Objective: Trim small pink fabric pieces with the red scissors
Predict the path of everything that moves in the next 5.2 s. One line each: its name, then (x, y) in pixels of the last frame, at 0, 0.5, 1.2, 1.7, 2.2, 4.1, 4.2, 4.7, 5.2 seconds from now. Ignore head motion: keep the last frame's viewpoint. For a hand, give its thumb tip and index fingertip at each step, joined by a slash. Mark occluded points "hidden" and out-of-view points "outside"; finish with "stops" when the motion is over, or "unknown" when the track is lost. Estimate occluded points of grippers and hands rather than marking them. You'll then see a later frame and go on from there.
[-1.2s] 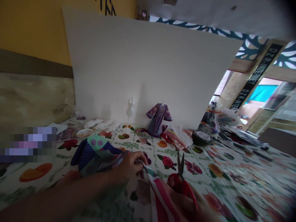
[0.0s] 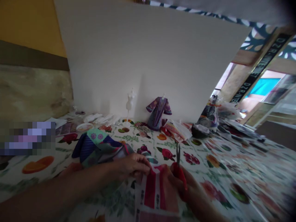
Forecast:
red-handled scissors: (179, 166) (179, 164) (179, 163) (175, 168) (182, 162) (185, 161) (184, 161) (181, 164) (178, 166)
pink striped fabric piece: (157, 191) (158, 192) (157, 186) (156, 178) (159, 172) (157, 170) (158, 170) (156, 172) (154, 174)
left hand: (152, 168)/(149, 165) (152, 172)/(150, 168) (147, 176)/(145, 172) (150, 165)/(147, 166) (154, 163)/(151, 169) (156, 164)/(161, 171) (157, 168)/(161, 172) (153, 181)/(157, 177) unknown
right hand: (167, 170)/(173, 176) (168, 168)/(172, 171) (168, 169)/(173, 172) (167, 181)/(172, 182) (170, 165)/(171, 167) (171, 166)/(174, 171) (171, 166)/(174, 171) (168, 169)/(172, 173) (166, 174)/(172, 177)

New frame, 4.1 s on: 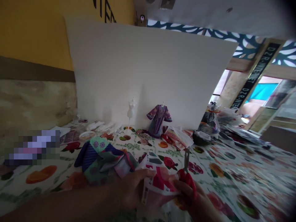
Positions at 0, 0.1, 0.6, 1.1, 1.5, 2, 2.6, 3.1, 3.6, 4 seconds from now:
red-handled scissors: (186, 171) (185, 172) (182, 174) (180, 176) stops
pink striped fabric piece: (159, 181) (159, 181) (157, 183) (156, 185) (154, 187) (155, 187) (156, 184) (153, 181) (153, 181) (155, 180)
left hand: (157, 175)/(163, 182) (158, 179)/(163, 184) (155, 193)/(159, 189) unknown
right hand: (173, 176)/(176, 182) (172, 176)/(176, 183) (170, 180)/(174, 185) (168, 185)/(174, 189) (167, 187)/(172, 190) (166, 184)/(173, 191) (166, 184)/(173, 189) (165, 188)/(174, 193) (165, 185)/(174, 194) (167, 186)/(175, 193)

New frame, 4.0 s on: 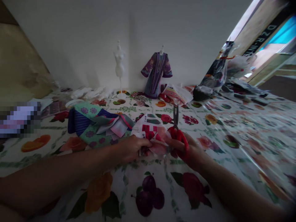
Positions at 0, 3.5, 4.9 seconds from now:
red-handled scissors: (176, 129) (162, 151) (164, 143)
pink striped fabric piece: (153, 134) (143, 119) (143, 122)
left hand: (153, 145)/(150, 147) (148, 122)/(139, 129) (152, 125)/(150, 137)
right hand: (164, 137)/(171, 141) (163, 162)/(157, 161) (162, 144)/(166, 166)

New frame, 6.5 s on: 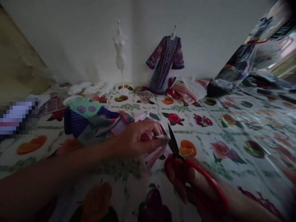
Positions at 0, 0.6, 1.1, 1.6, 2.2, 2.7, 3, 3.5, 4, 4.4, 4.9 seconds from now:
red-handled scissors: (178, 157) (179, 152) (178, 155) (175, 154) (172, 158) (171, 158) stops
pink striped fabric piece: (152, 141) (158, 129) (156, 149) (152, 149) stops
left hand: (168, 141)/(163, 142) (164, 146)/(163, 155) (159, 144)/(156, 150) (164, 140)/(161, 143) (168, 136)/(161, 141) (167, 136)/(161, 142) (167, 135)/(161, 141) (166, 136)/(162, 140) (166, 135)/(160, 139) (164, 135)/(159, 139) (163, 134)/(160, 139)
right hand: (180, 166)/(178, 188) (182, 163)/(179, 185) (178, 163)/(178, 184) (176, 160)/(175, 187) (170, 164)/(170, 180) (169, 166)/(171, 184) (169, 164)/(168, 178) (169, 163)/(173, 184) (168, 164)/(173, 186) (167, 163)/(171, 184) (167, 162)/(172, 183)

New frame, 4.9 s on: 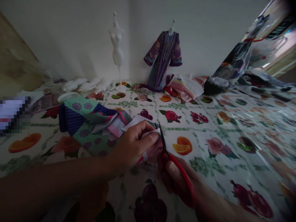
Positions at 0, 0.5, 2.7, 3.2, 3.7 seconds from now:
red-handled scissors: (166, 154) (166, 153) (171, 159) (187, 142) (196, 132)
pink striped fabric piece: (149, 147) (149, 147) (140, 145) (149, 152) (160, 155)
left hand: (160, 131)/(156, 136) (160, 131)/(157, 135) (153, 122)/(149, 126) (170, 170)/(173, 172) (163, 139)/(162, 141)
right hand: (163, 158)/(168, 178) (164, 159)/(168, 177) (178, 167)/(183, 186) (170, 167)/(172, 149) (177, 147)/(180, 142)

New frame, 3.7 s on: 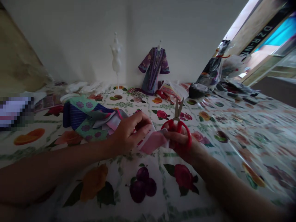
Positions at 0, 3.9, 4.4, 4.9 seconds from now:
red-handled scissors: (177, 121) (159, 151) (157, 141) (159, 135)
pink striped fabric piece: (150, 139) hidden (136, 117) (138, 123)
right hand: (163, 133)/(166, 131) (156, 164)/(152, 147) (155, 149)/(158, 157) (156, 141)/(158, 150)

